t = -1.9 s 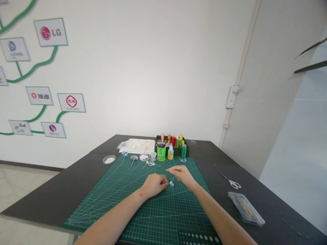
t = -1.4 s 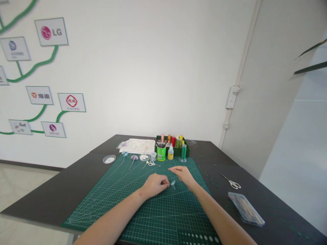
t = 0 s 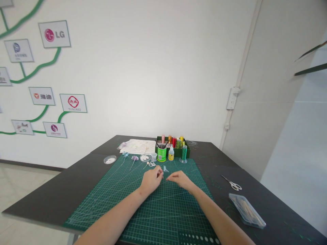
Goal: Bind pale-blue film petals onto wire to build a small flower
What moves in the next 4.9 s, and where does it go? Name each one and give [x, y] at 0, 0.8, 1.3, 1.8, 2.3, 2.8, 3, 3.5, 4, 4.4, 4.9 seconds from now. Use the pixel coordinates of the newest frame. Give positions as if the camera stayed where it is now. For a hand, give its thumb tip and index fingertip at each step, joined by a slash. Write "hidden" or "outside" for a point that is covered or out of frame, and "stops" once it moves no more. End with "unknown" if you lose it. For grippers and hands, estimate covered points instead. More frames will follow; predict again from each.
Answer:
pale-blue film flower on wire stem: [165, 169] [158, 165] [162, 167] [166, 171] [168, 169] stops
left hand: [162, 174]/[163, 175] [158, 168]/[158, 169] [161, 171]/[161, 172] [165, 175]/[166, 175] [167, 177]/[167, 172] [169, 176]/[170, 178] [167, 172]/[170, 176] [168, 173]/[169, 176] [166, 171]/[169, 174] [167, 173]/[169, 175] [167, 173]/[168, 175]
right hand: [168, 178]/[167, 181] [172, 168]/[172, 169] [167, 174]/[165, 168] [164, 172]/[166, 178] [166, 171]/[165, 175] stops

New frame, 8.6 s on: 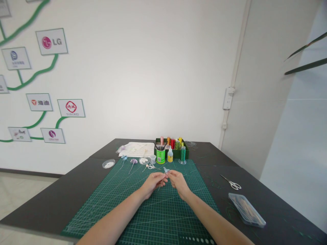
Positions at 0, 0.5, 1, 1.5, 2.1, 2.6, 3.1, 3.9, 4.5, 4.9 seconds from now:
pale-blue film flower on wire stem: [167, 171] [164, 169] [164, 172] [166, 177] [173, 185] [174, 185] [173, 180] [161, 169] stops
left hand: [166, 175]/[168, 177] [165, 173]/[166, 176] [161, 176]/[163, 179] [161, 181]/[162, 183] [167, 187]/[169, 189] [169, 186]/[171, 187] [169, 183]/[170, 183] [159, 174]/[160, 174] [161, 172]/[160, 174] [162, 173]/[161, 175]
right hand: [166, 172]/[167, 177] [166, 172]/[166, 175] [163, 174]/[163, 179] [165, 174]/[164, 177] [168, 170]/[166, 173] [170, 170]/[169, 173] [170, 171]/[168, 174] [165, 177]/[164, 183] [175, 168]/[175, 172] [168, 171]/[165, 174]

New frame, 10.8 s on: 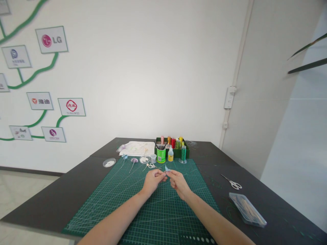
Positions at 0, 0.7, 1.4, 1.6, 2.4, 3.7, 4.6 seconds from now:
pale-blue film flower on wire stem: [167, 169] [167, 169] [166, 170] [166, 171] [166, 171] [171, 181] [173, 184]
left hand: [167, 174]/[166, 177] [167, 175]/[165, 177] [168, 174]/[165, 177] [168, 174]/[165, 177] [167, 174]/[168, 175] [166, 183]/[168, 185] [169, 186]/[171, 186]

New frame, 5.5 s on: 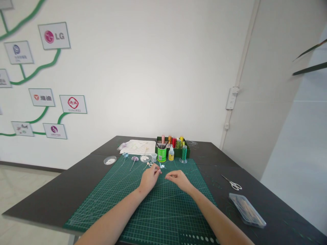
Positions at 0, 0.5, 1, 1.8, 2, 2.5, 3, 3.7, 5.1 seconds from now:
pale-blue film flower on wire stem: [162, 166] [160, 166] [152, 163] [159, 163] [163, 167] [163, 166] [160, 166] [162, 172] [168, 172]
left hand: [159, 171]/[161, 170] [158, 169]/[159, 170] [152, 163]/[152, 163] [159, 167]/[159, 168] [162, 171]/[162, 172] [161, 171]/[162, 171] [159, 170]/[160, 170] [160, 176]/[160, 177] [164, 176]/[165, 176]
right hand: [166, 177]/[165, 181] [167, 173]/[166, 175] [182, 165]/[181, 167] [180, 167]/[177, 165] [165, 174]/[163, 171] [164, 174]/[163, 173] [166, 174]/[163, 178] [165, 176]/[162, 181] [168, 175]/[166, 180]

